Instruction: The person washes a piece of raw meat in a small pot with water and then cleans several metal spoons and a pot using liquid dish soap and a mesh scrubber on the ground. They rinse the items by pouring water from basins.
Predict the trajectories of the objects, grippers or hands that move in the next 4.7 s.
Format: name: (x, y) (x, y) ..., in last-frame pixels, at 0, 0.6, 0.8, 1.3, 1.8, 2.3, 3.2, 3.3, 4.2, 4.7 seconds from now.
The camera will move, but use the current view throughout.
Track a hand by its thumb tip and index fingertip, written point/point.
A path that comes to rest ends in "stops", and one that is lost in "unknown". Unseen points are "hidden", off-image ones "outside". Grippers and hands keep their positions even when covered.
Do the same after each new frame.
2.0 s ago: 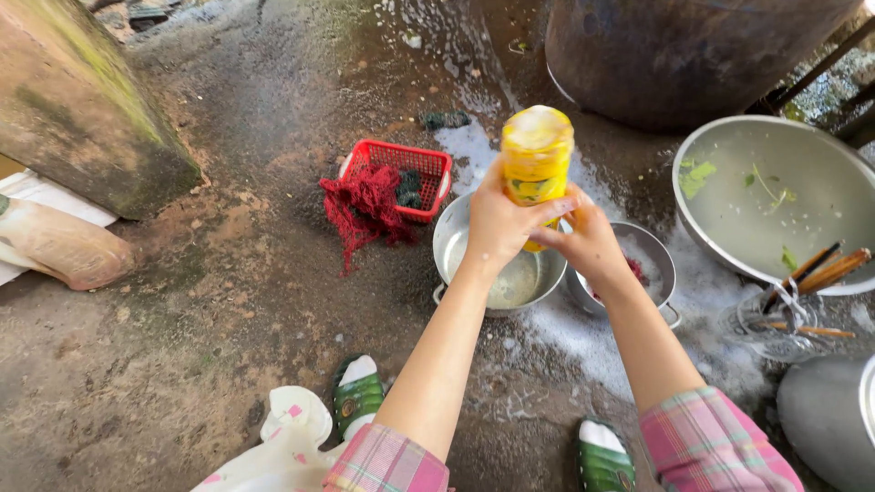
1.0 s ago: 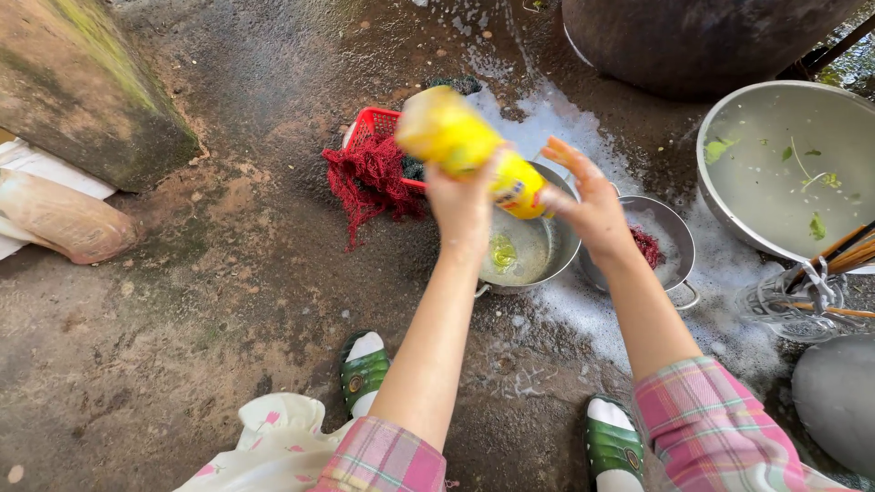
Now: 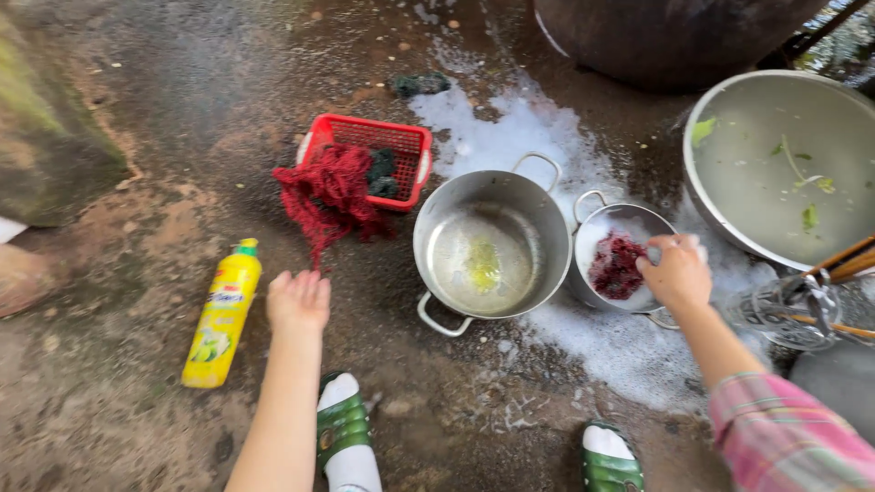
small two-handled metal pot: (625, 258) (685, 194) (654, 181) (528, 210) (518, 213) (468, 156) (498, 170) (521, 174) (444, 262) (428, 238)
large two-handled metal pot: (492, 245) (492, 245) (492, 245) (492, 245) (492, 245) (492, 245) (551, 249) (583, 249) (637, 249) (637, 249)
soapy dark red mesh scrubber: (617, 265) (685, 197) (637, 185) (565, 222) (515, 248) (478, 267) (549, 253) (549, 253) (552, 226) (443, 275)
left hand: (283, 273)/(301, 271) (524, 203)/(514, 187) (550, 200)/(540, 148) (458, 230)/(469, 179) (465, 235)/(495, 192) (423, 210)/(409, 149) (455, 218)/(420, 179) (487, 234)/(454, 207) (432, 216)/(430, 201) (435, 186)/(433, 182)
right hand: (632, 272)/(642, 249) (738, 218)/(734, 217) (705, 163)/(701, 134) (567, 225)/(590, 216) (490, 237)/(500, 201) (493, 301)/(481, 261) (618, 253)/(618, 240) (656, 256)/(662, 244) (549, 249)/(536, 229) (411, 295)/(413, 285)

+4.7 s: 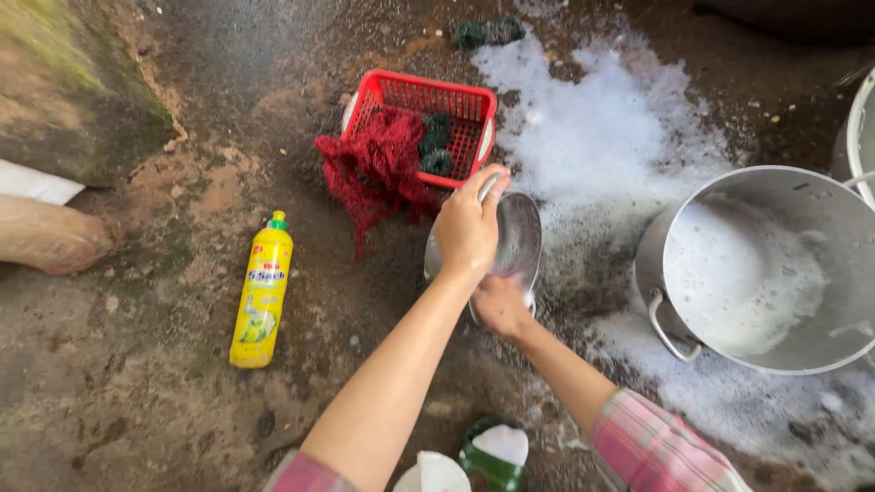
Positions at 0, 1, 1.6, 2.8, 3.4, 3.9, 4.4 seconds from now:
small two-handled metal pot: (489, 253) (490, 259) (492, 258) (491, 252) (488, 256) (486, 254) (483, 269)
soapy dark red mesh scrubber: (502, 284) hidden (506, 265) hidden (489, 258) stops
left hand: (503, 176)/(501, 169) (477, 179)/(483, 172) (477, 177)/(481, 172) (512, 183)/(508, 175) (482, 177)/(484, 172) (499, 176)/(494, 167) (478, 201)/(476, 192)
right hand: (462, 290)/(465, 276) (455, 253)/(458, 222) (532, 260)/(519, 241) (469, 276)/(477, 271) (496, 261)/(500, 207) (470, 231)/(474, 219) (510, 238)/(507, 225)

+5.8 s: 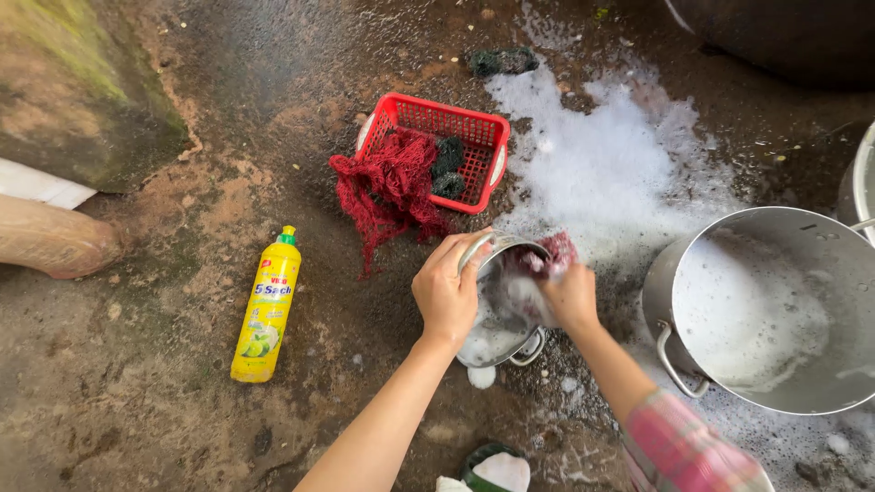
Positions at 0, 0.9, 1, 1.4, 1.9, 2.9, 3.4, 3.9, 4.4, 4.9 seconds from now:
small two-handled metal pot: (498, 301) (499, 285) (501, 282) (503, 278) (503, 275) (517, 273) (543, 270) (539, 263) (553, 274) (550, 282)
soapy dark red mesh scrubber: (548, 260) (529, 256) (540, 255) (531, 262) (520, 270) (544, 242) (569, 279) (597, 320) (584, 249) (610, 271)
left hand: (486, 247)/(489, 232) (505, 204)/(500, 195) (507, 204)/(503, 191) (520, 205)/(511, 196) (523, 204)/(513, 190) (539, 191)/(531, 186) (428, 188)/(439, 179) (528, 280)/(520, 227) (548, 298)/(551, 284) (542, 279)/(550, 265)
right hand: (524, 254)/(537, 233) (506, 274)/(511, 234) (494, 295)/(489, 261) (501, 232)/(506, 225) (506, 264)/(486, 251) (511, 271)/(518, 240) (575, 293)/(560, 255) (608, 312)/(599, 319) (529, 262)/(536, 220) (617, 262)/(618, 223)

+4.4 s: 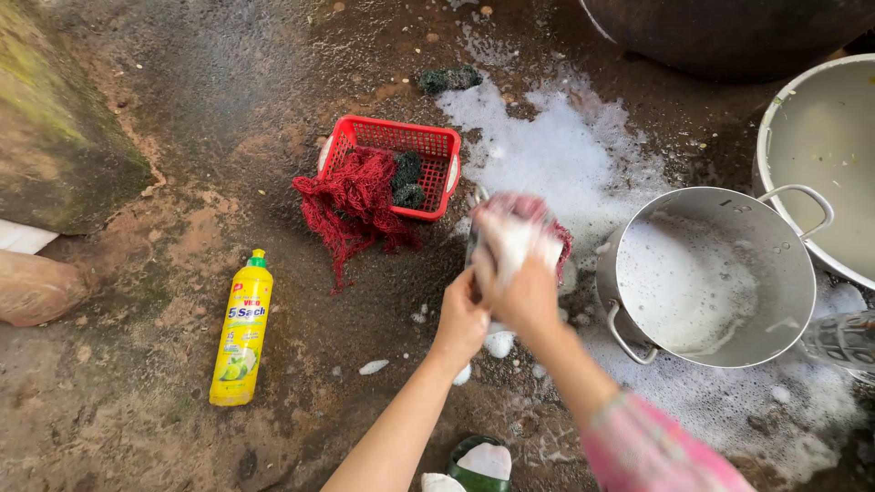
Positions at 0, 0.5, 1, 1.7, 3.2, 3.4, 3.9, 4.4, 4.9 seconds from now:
small two-handled metal pot: (506, 267) (497, 270) (503, 232) (481, 269) (513, 295) (507, 235) (501, 283) (477, 280) (477, 295)
soapy dark red mesh scrubber: (526, 239) (551, 257) (529, 329) (659, 247) (538, 241) (522, 327) (527, 333) (532, 338) (567, 319)
left hand: (503, 289)/(505, 276) (490, 268)/(497, 255) (538, 292)/(527, 275) (493, 288)/(493, 276) (502, 285)/(510, 276) (508, 267)/(505, 244) (539, 337)/(536, 310) (520, 328)/(518, 307) (451, 326)/(425, 304)
right hand: (480, 255)/(482, 216) (554, 247)/(555, 214) (555, 289)/(528, 288) (714, 253)/(729, 228) (527, 240)/(499, 239) (529, 293)/(502, 276) (532, 300)/(508, 290) (532, 297)/(517, 296) (589, 303)/(571, 293)

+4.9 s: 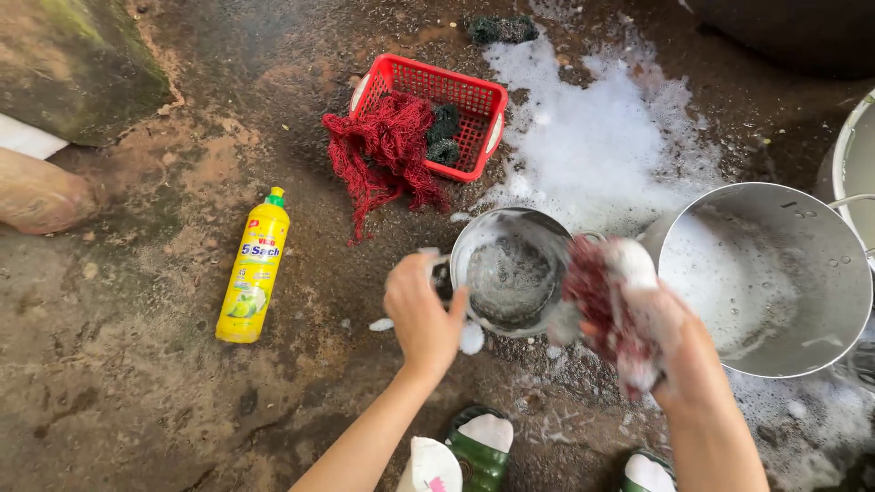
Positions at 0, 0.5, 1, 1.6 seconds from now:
soapy dark red mesh scrubber: (607, 309) (509, 254) (537, 270) (536, 278)
left hand: (481, 300)/(455, 274) (468, 258)/(456, 258) (530, 243)/(516, 245) (547, 232)/(533, 238)
right hand: (636, 296)/(615, 283) (515, 293)/(514, 259) (519, 287)/(537, 257) (519, 289)/(536, 259)

